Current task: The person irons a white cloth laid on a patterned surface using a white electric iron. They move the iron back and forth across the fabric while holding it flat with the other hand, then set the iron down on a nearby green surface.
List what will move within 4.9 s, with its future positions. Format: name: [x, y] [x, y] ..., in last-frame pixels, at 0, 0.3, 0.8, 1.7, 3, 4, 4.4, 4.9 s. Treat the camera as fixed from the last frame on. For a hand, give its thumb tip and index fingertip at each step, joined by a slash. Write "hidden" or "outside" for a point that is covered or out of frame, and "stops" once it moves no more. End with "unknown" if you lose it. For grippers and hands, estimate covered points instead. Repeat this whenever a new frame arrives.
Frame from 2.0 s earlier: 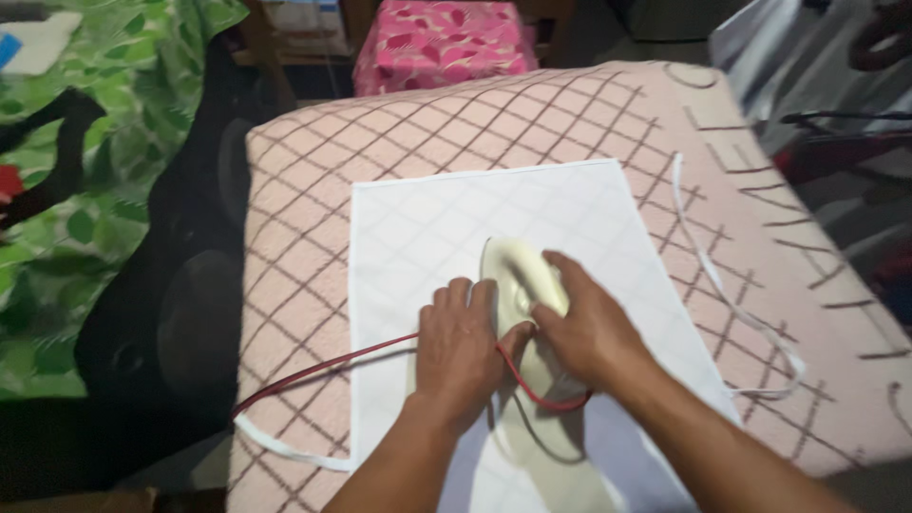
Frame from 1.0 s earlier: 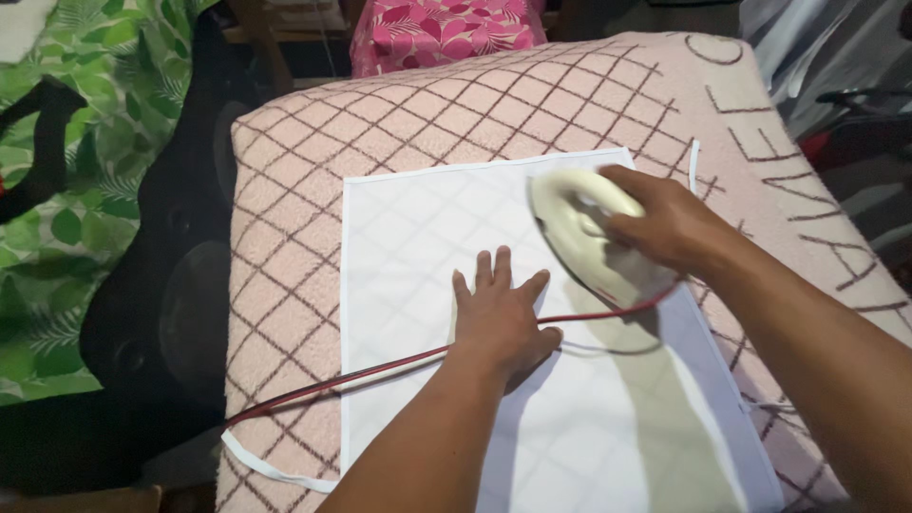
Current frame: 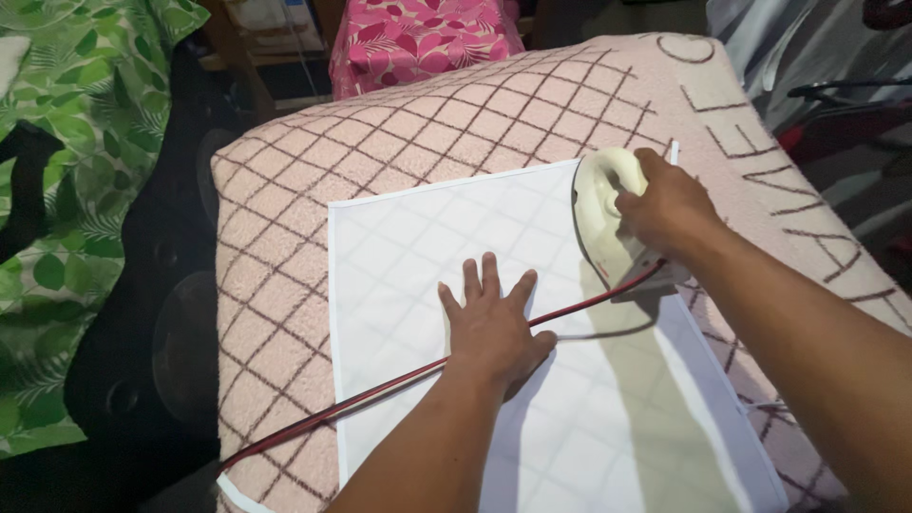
cream electric iron with red cord: [617, 219] [618, 294] [529, 230] [455, 298] [367, 379] [329, 263] [351, 292] [370, 299]
left hand: [552, 343]/[529, 270] [546, 344]/[524, 271] [499, 344]/[468, 276] [417, 363]/[389, 309] [351, 442]/[327, 416] [338, 428]/[329, 417] [325, 400]/[310, 377] [332, 393]/[309, 349]
right hand: [619, 205]/[637, 156] [633, 289]/[645, 221] [534, 221]/[534, 162] [466, 284]/[457, 217] [396, 381]/[357, 312] [322, 256]/[312, 194] [358, 285]/[351, 221] [370, 286]/[360, 214]

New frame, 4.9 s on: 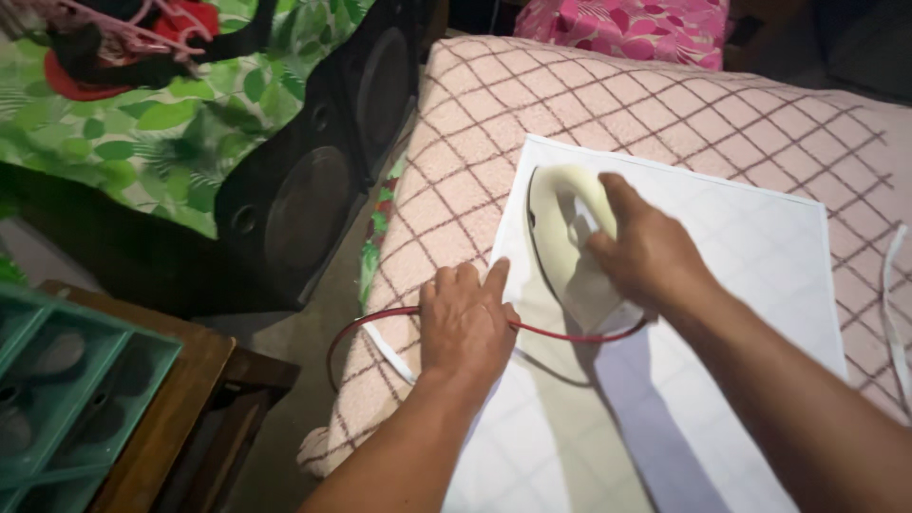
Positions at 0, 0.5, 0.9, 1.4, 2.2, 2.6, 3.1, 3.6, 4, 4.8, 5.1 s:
cream electric iron with red cord: [577, 244] [594, 200] [648, 248] [693, 359] [710, 337] [725, 298] [749, 267] [774, 323] [800, 347] [836, 372] [838, 298]
left hand: [508, 308]/[501, 262] [515, 291]/[504, 278] [572, 316]/[566, 253] [574, 325]/[560, 260] [624, 343]/[622, 274] [626, 349]/[625, 278] [630, 352]/[631, 279] [674, 374]/[687, 296] [680, 378]/[687, 298] stops
right hand: [589, 231]/[607, 164] [601, 188]/[621, 133] [656, 234]/[682, 182] [716, 361]/[734, 296] [733, 346]/[762, 288] [740, 294]/[771, 243] [751, 256]/[797, 206] [794, 323]/[829, 274] [828, 355]/[859, 305] [865, 380]/[903, 328] [852, 286]/[884, 251]

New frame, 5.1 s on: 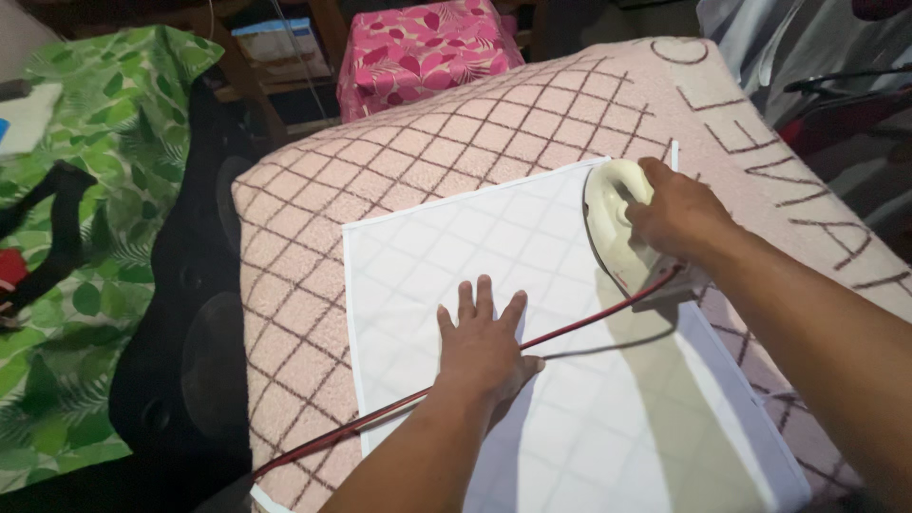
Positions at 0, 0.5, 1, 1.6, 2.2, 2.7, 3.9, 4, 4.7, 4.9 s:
cream electric iron with red cord: [628, 228] [673, 322] [656, 285] [626, 205] [553, 239] [523, 220] [479, 234] [473, 233] [492, 216] [523, 240]
left hand: [542, 368]/[519, 291] [540, 370]/[518, 292] [541, 374]/[519, 295] [545, 375]/[522, 295] [530, 383]/[501, 302] [501, 392]/[456, 308] [446, 405]/[394, 325] [446, 404]/[394, 325] [442, 399]/[390, 330] [479, 394]/[449, 316]
right hand: [628, 216]/[640, 173] [693, 322]/[706, 262] [668, 277]/[677, 213] [627, 186]/[641, 144] [558, 222]/[562, 167] [518, 200]/[522, 159] [470, 217]/[486, 162] [465, 216]/[479, 168] [484, 207]/[499, 151] [518, 226]/[534, 163]

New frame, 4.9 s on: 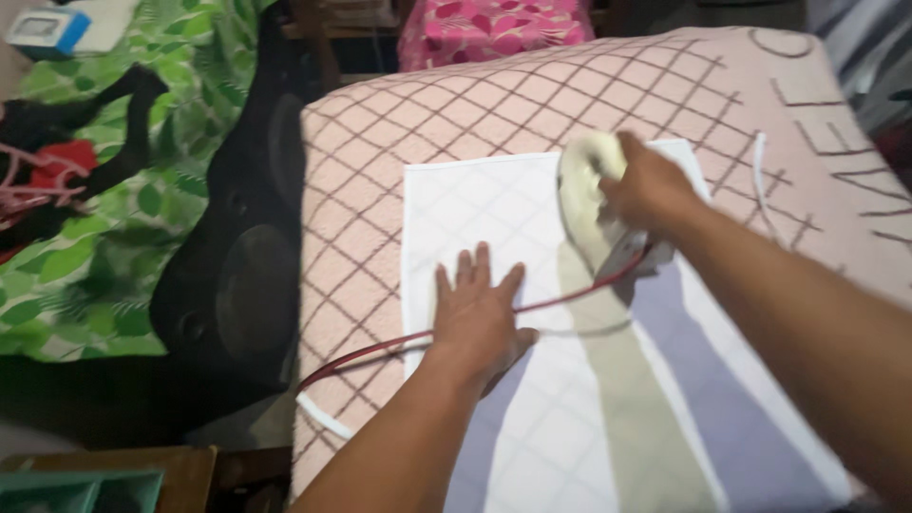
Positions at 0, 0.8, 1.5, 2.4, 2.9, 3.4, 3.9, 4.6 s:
cream electric iron with red cord: [600, 204] [708, 269] [736, 287] [747, 249] [716, 306] [637, 278] [565, 233] [456, 282]
left hand: [538, 339]/[518, 262] [592, 349]/[572, 268] [641, 347]/[633, 265] [652, 348]/[641, 266] [646, 345]/[631, 265] [579, 335]/[546, 261] [514, 340]/[473, 269] [453, 358]/[412, 293]
right hand: [600, 187]/[626, 128] [727, 258]/[752, 202] [757, 283]/[778, 228] [760, 235]/[778, 189] [737, 303]/[753, 243] [647, 267]/[655, 199] [580, 220]/[587, 161] [469, 266]/[451, 201]

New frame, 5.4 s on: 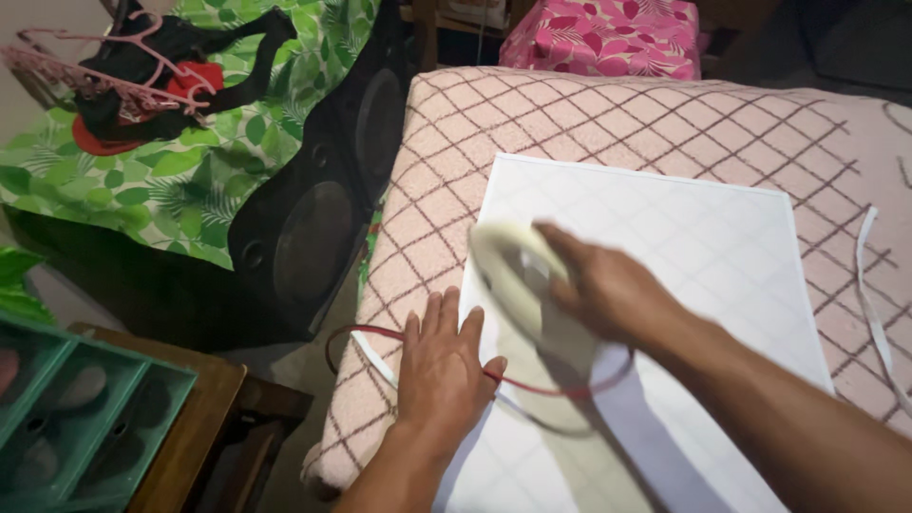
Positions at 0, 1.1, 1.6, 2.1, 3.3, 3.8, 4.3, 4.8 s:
cream electric iron with red cord: [530, 296] [635, 294] [630, 421] [608, 338] [549, 421] [634, 437] [605, 404] [627, 313]
left hand: [500, 362]/[477, 304] [552, 377]/[559, 319] [550, 414]/[555, 353] [538, 374]/[560, 332] [507, 366]/[554, 335] [506, 371]/[555, 335] [509, 353]/[569, 296] [505, 306]/[552, 261]
right hand: [545, 286]/[540, 221] [647, 289]/[683, 236] [634, 417]/[673, 356] [625, 332]/[665, 280] [555, 437]/[627, 416] [651, 435]/[730, 418] [615, 408]/[699, 397] [638, 313]/[707, 295]

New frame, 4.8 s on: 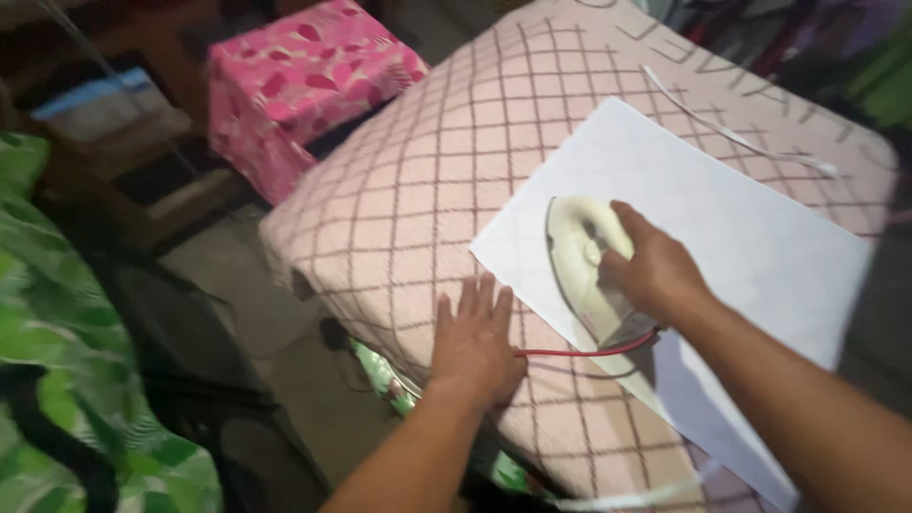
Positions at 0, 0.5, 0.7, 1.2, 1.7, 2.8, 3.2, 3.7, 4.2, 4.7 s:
cream electric iron with red cord: [591, 266] [527, 262] [530, 219] [543, 207] [563, 250] [588, 156] [577, 214] [594, 169] [610, 147] [637, 172]
left hand: [520, 358]/[502, 288] [468, 311]/[463, 254] [471, 309]/[461, 256] [470, 292]/[459, 245] [519, 258]/[521, 211] [516, 263]/[514, 216] [519, 257]/[526, 206] [518, 257]/[526, 211] [516, 256]/[527, 212] [524, 257]/[532, 206]
right hand: [603, 260]/[616, 203] [537, 255]/[539, 196] [537, 210]/[540, 158] [547, 201]/[561, 152] [572, 247]/[596, 200] [592, 149]/[618, 108] [590, 209]/[607, 164] [601, 158]/[631, 119] [612, 132]/[642, 100] [645, 160]/[679, 127]

